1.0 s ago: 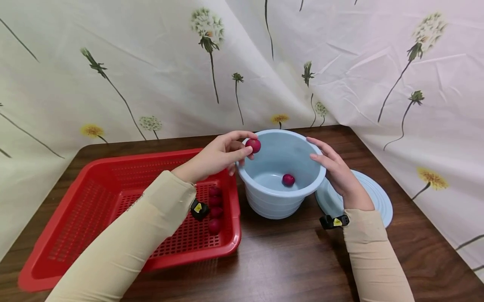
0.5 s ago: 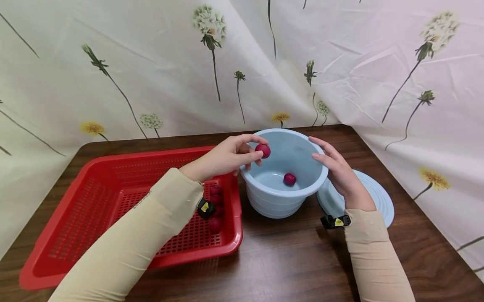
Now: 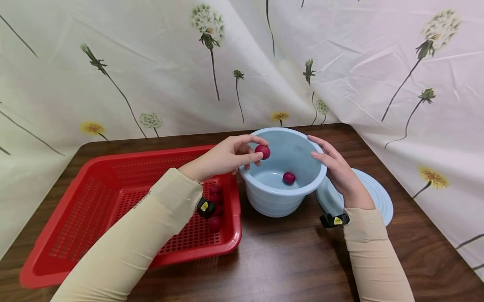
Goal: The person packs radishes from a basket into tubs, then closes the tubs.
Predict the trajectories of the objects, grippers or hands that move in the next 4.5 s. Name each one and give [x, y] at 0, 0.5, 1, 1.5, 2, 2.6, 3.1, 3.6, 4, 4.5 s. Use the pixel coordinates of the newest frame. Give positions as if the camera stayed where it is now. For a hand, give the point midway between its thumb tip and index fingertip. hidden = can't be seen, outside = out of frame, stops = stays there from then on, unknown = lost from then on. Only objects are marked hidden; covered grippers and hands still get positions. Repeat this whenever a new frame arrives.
red radish: [262, 152] [279, 175] stops
red radish: [215, 190] [215, 190] [215, 190] [215, 190] [215, 190] [215, 190] [214, 188] [213, 186] [214, 185] [216, 173]
left hand: [255, 152] [255, 153] [243, 145] [219, 154] [207, 168] [208, 184] [208, 188] [205, 191] [205, 188] [209, 174]

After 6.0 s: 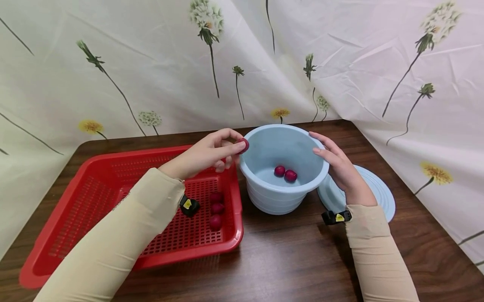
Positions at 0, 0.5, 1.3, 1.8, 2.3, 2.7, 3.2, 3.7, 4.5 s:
red radish: [242, 146] [254, 144] [267, 146] [268, 147] [267, 149] [267, 149] [267, 149] hidden hidden
left hand: [234, 146] [247, 143] [260, 146] [261, 148] [261, 150] [261, 151] [261, 151] [259, 150] [256, 148]

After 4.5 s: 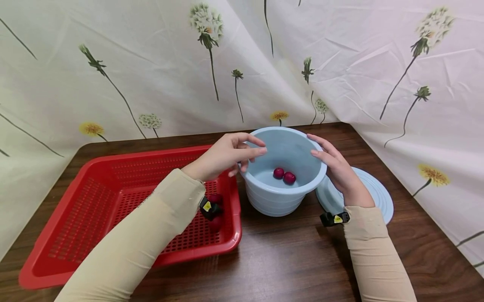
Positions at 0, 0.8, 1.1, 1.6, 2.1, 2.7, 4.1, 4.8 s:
red radish: [216, 199] [216, 199] [216, 199] [216, 199] [216, 199] [216, 199] [220, 179] [231, 167]
left hand: [254, 150] [213, 164] [205, 170] [207, 186] [209, 196] [208, 199] [212, 182] [222, 168]

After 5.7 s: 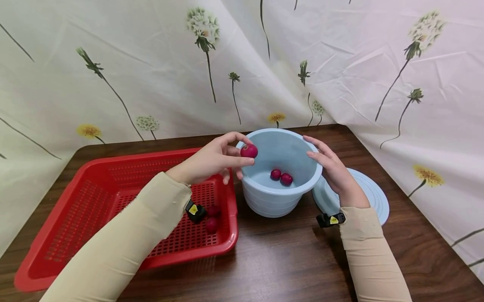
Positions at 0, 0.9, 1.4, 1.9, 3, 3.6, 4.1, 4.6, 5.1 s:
red radish: [249, 152] [270, 147] [271, 154] [272, 154] hidden hidden hidden hidden hidden
left hand: [243, 154] [264, 149] [264, 155] [265, 155] [265, 153] [245, 153] [220, 165] [207, 181] [206, 199]

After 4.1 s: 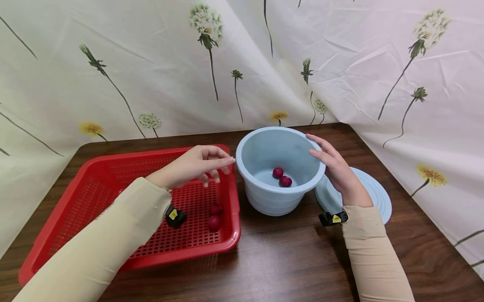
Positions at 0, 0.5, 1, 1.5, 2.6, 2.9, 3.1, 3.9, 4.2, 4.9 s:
red radish: [216, 210] [216, 210] [216, 210] [216, 210] [214, 206] [213, 206] [211, 206] [220, 189] [228, 179] [242, 166]
left hand: [222, 163] [210, 179] [209, 197] [208, 205] [205, 208] [203, 208] [202, 207] [210, 192] [220, 182] [234, 168]

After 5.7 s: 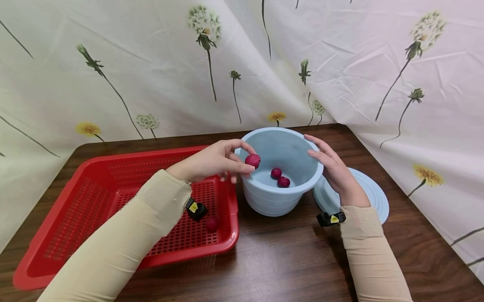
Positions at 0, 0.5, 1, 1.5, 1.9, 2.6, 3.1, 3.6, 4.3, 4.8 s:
red radish: [253, 161] [264, 176] stops
red radish: [212, 225] [212, 225] [212, 225] [212, 225] [212, 225] [212, 225] [213, 223] [214, 224] [217, 210] [224, 203]
left hand: [244, 163] [243, 162] [241, 163] [220, 182] [205, 193] [203, 214] [206, 221] [206, 222] [208, 209] [215, 202]

